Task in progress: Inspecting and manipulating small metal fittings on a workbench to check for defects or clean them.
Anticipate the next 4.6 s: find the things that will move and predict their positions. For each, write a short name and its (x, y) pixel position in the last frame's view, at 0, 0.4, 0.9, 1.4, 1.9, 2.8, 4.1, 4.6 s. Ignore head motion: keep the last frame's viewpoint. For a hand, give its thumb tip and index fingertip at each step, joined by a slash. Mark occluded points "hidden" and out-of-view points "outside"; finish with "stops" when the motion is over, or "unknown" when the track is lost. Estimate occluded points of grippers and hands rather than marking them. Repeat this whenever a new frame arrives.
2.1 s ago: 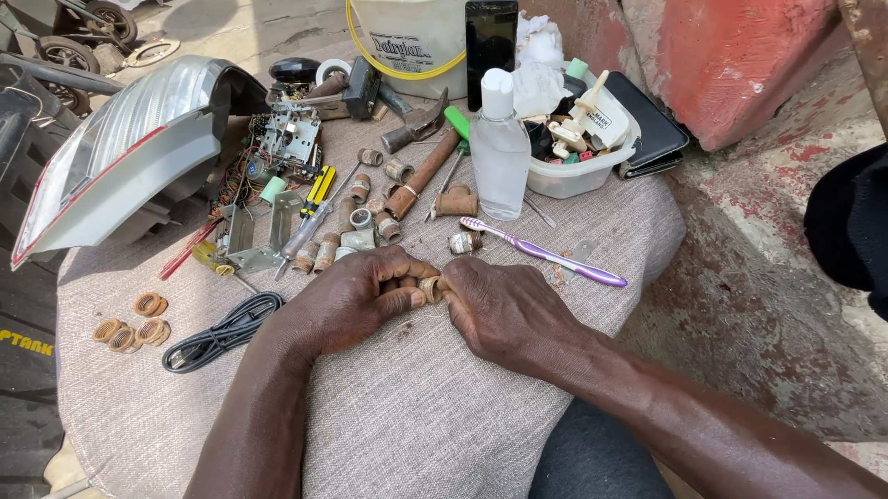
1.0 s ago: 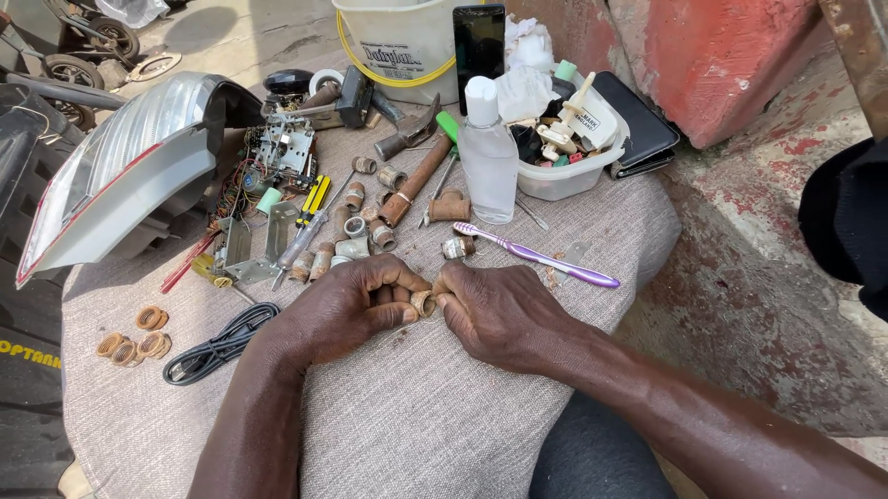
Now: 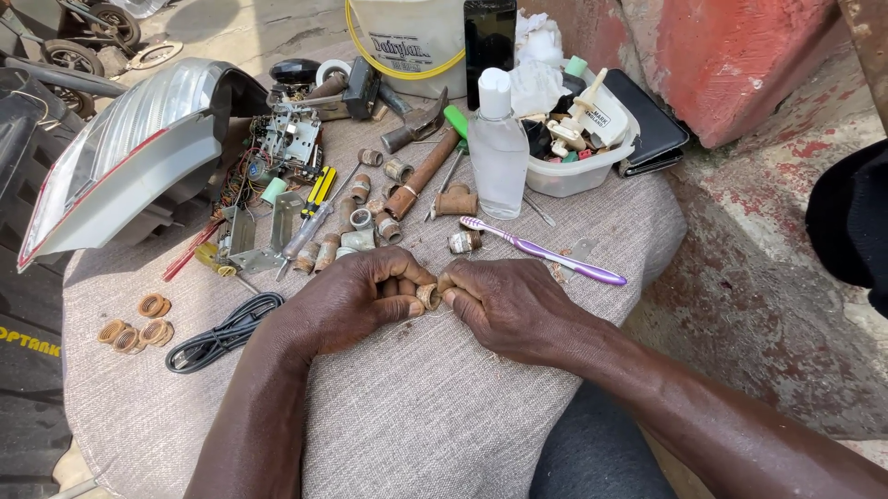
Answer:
left hand: (426, 310)/(430, 293) (430, 308)/(434, 292) (428, 307)/(431, 290) (426, 308)/(429, 293) (425, 308)/(428, 293) (429, 306)/(434, 289) (427, 286)/(448, 267) (430, 285)/(445, 274)
right hand: (453, 284)/(459, 300) (453, 269)/(459, 287) (448, 285)/(450, 299) (446, 288)/(447, 294) (447, 284)/(452, 295) (449, 286)/(459, 303) (471, 258)/(451, 262) (452, 272)/(441, 277)

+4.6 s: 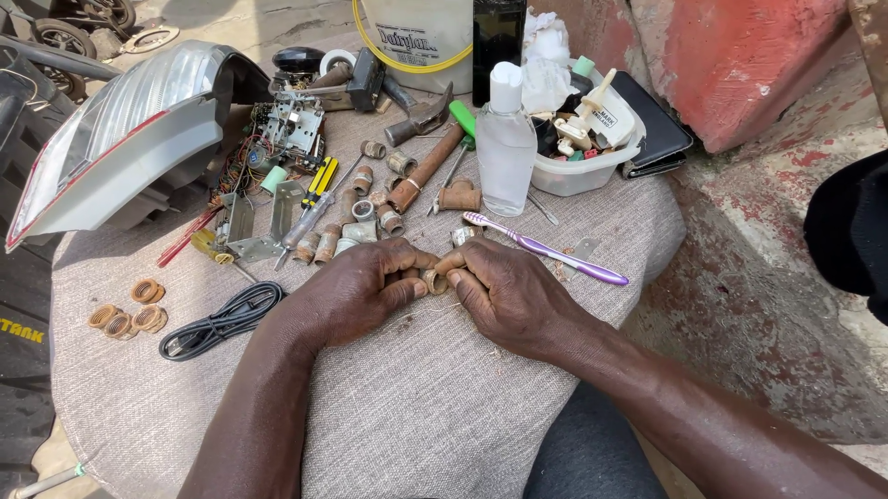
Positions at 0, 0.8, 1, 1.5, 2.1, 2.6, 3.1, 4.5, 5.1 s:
left hand: (432, 279)/(446, 269) (424, 293)/(431, 280) (424, 295)/(428, 285) (426, 300)/(426, 288) (430, 300)/(430, 284) (429, 296)/(430, 284) (431, 292)/(434, 284) (430, 296)/(432, 282) (427, 303)/(432, 285)
right hand: (455, 266)/(443, 271) (452, 275)/(441, 286) (450, 274)/(435, 289) (453, 267)/(444, 278) (456, 268)/(444, 277) (456, 263)/(449, 275) (444, 273)/(446, 284) (440, 276)/(440, 286) (452, 258)/(448, 272)

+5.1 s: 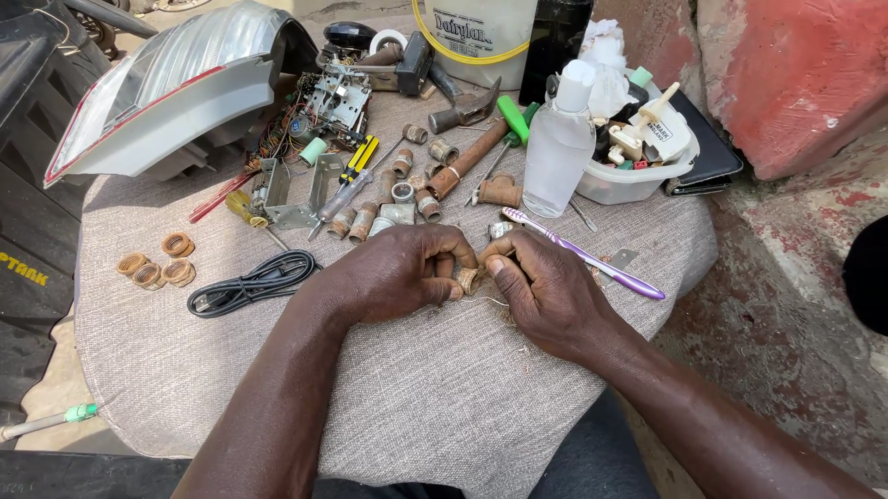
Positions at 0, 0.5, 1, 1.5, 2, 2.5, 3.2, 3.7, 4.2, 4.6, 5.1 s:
small rusty threaded pipe fitting: (468, 280) (470, 278) (470, 280) (466, 287) (463, 289) (463, 289) (463, 287) (462, 286) (465, 279) (475, 274) (470, 261)
thin metal scraping pick: hidden hidden hidden hidden hidden hidden hidden hidden (517, 249) (557, 223) (554, 225)
left hand: (460, 292)/(467, 275) (471, 264)/(479, 267) (475, 274)/(486, 268) (462, 297)/(470, 283) (459, 300)/(463, 288) (460, 302)/(462, 288) (462, 295)/(460, 285) (461, 297)/(462, 287) (457, 291)/(464, 276) (470, 288)/(473, 270) (466, 272)/(471, 254)
right hand: (496, 249)/(488, 264) (487, 260)/(485, 265) (487, 261)/(483, 271) (491, 258)/(484, 269) (480, 273)/(479, 284) (485, 267)/(480, 284) (483, 268)/(478, 283) (482, 272)/(472, 287) (527, 239)/(507, 246) (565, 221)/(544, 223) (558, 221)/(542, 223)

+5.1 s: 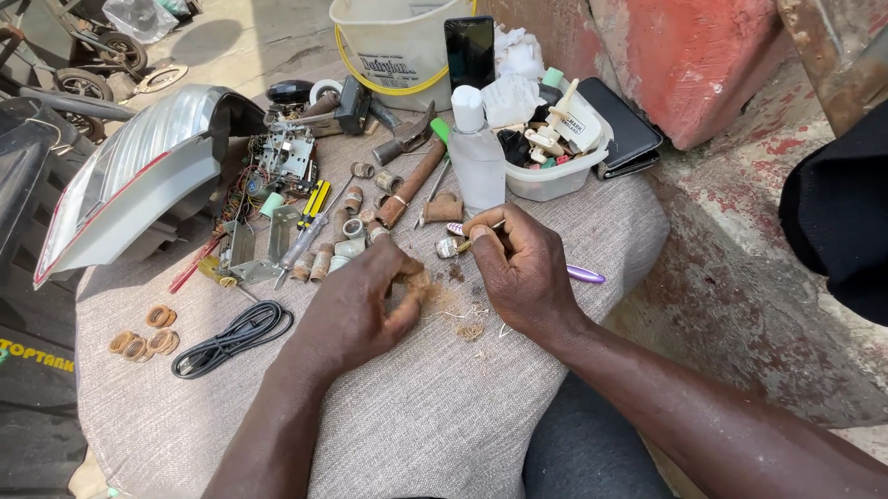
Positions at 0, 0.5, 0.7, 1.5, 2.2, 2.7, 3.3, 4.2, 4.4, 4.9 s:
small rusty threaded pipe fitting: (418, 283) (412, 277) (404, 274) (406, 268) (414, 279) stops
thin metal scraping pick: (480, 236) (478, 236) (473, 237) (426, 273) (425, 281) (425, 281) (424, 281) (424, 279) (435, 279) (441, 280)
left hand: (416, 294)/(418, 276) (399, 277)/(422, 254) (386, 278)/(420, 255) (386, 269)/(422, 246) (396, 277)/(430, 258) stops
right hand: (481, 232)/(470, 236) (475, 236)/(464, 240) (472, 239)/(458, 240) (447, 274)/(430, 263) (436, 278)/(421, 277) (428, 286)/(414, 286) (433, 277)/(422, 278) (435, 275)/(419, 276) stops

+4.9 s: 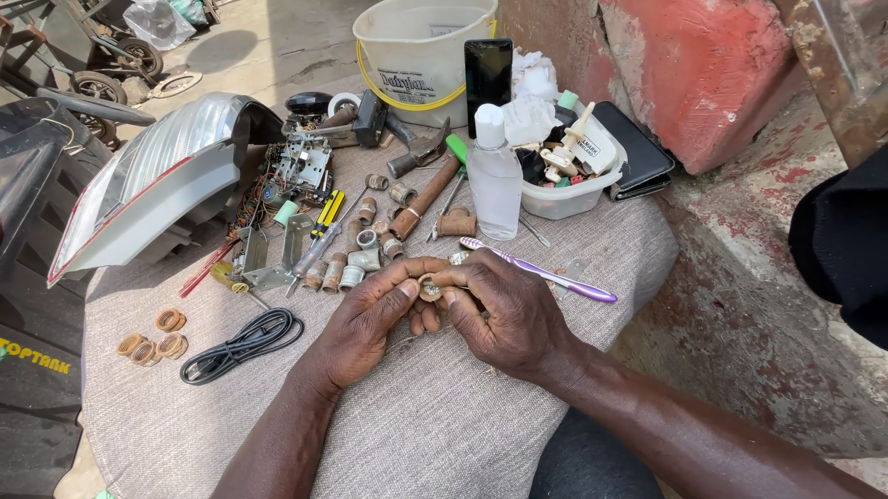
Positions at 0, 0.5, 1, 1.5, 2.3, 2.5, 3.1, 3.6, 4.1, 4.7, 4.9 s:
thin metal scraping pick: (457, 291) (455, 297) (457, 298) (462, 283) (441, 288) (443, 287) (439, 288) (437, 289) (436, 297) (439, 291) (439, 290)
left hand: (411, 283)/(445, 265) (417, 286)/(451, 272) (415, 282)/(449, 268) (438, 312)/(441, 266) (436, 314)/(437, 285) stops
right hand: (448, 287)/(434, 282) (449, 289)/(439, 292) (448, 291)/(437, 292) (460, 287)/(447, 279) (453, 274)/(440, 265) (448, 278)/(439, 266) (451, 274)/(440, 272) (448, 278)/(437, 275) (439, 289)/(429, 288) (446, 283)/(435, 284) (438, 297)/(431, 299)

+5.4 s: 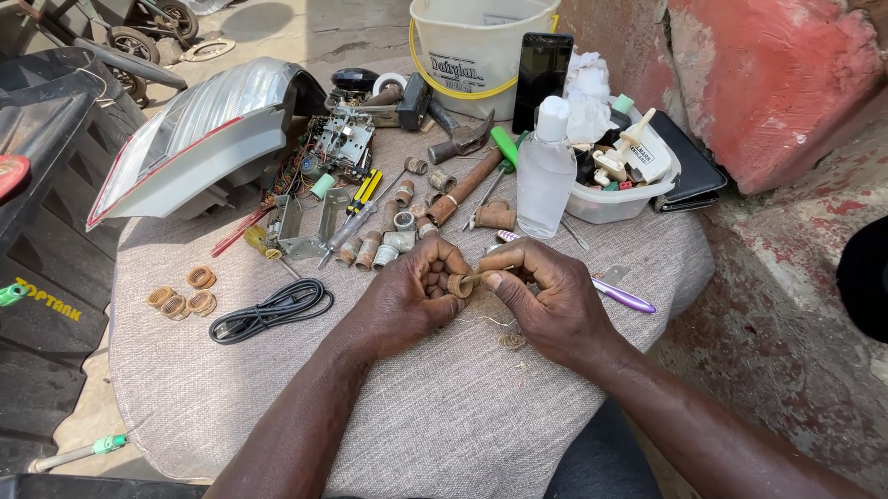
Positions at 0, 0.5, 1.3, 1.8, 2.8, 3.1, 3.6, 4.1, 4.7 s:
left hand: (466, 303)/(467, 275) (467, 303)/(463, 273) (469, 302)/(464, 270) (468, 304)/(463, 270) (468, 304)/(463, 273) (466, 305)/(461, 275) (469, 302)/(480, 264) (471, 301)/(482, 279) (474, 297)/(475, 294)
right hand: (496, 266)/(482, 263) (490, 272)/(478, 267) (481, 283)/(474, 278) (478, 279)/(469, 276) (478, 287)/(468, 281) (480, 287)/(471, 282) (476, 283)/(459, 278) (488, 267)/(471, 264) (478, 280)/(473, 277)

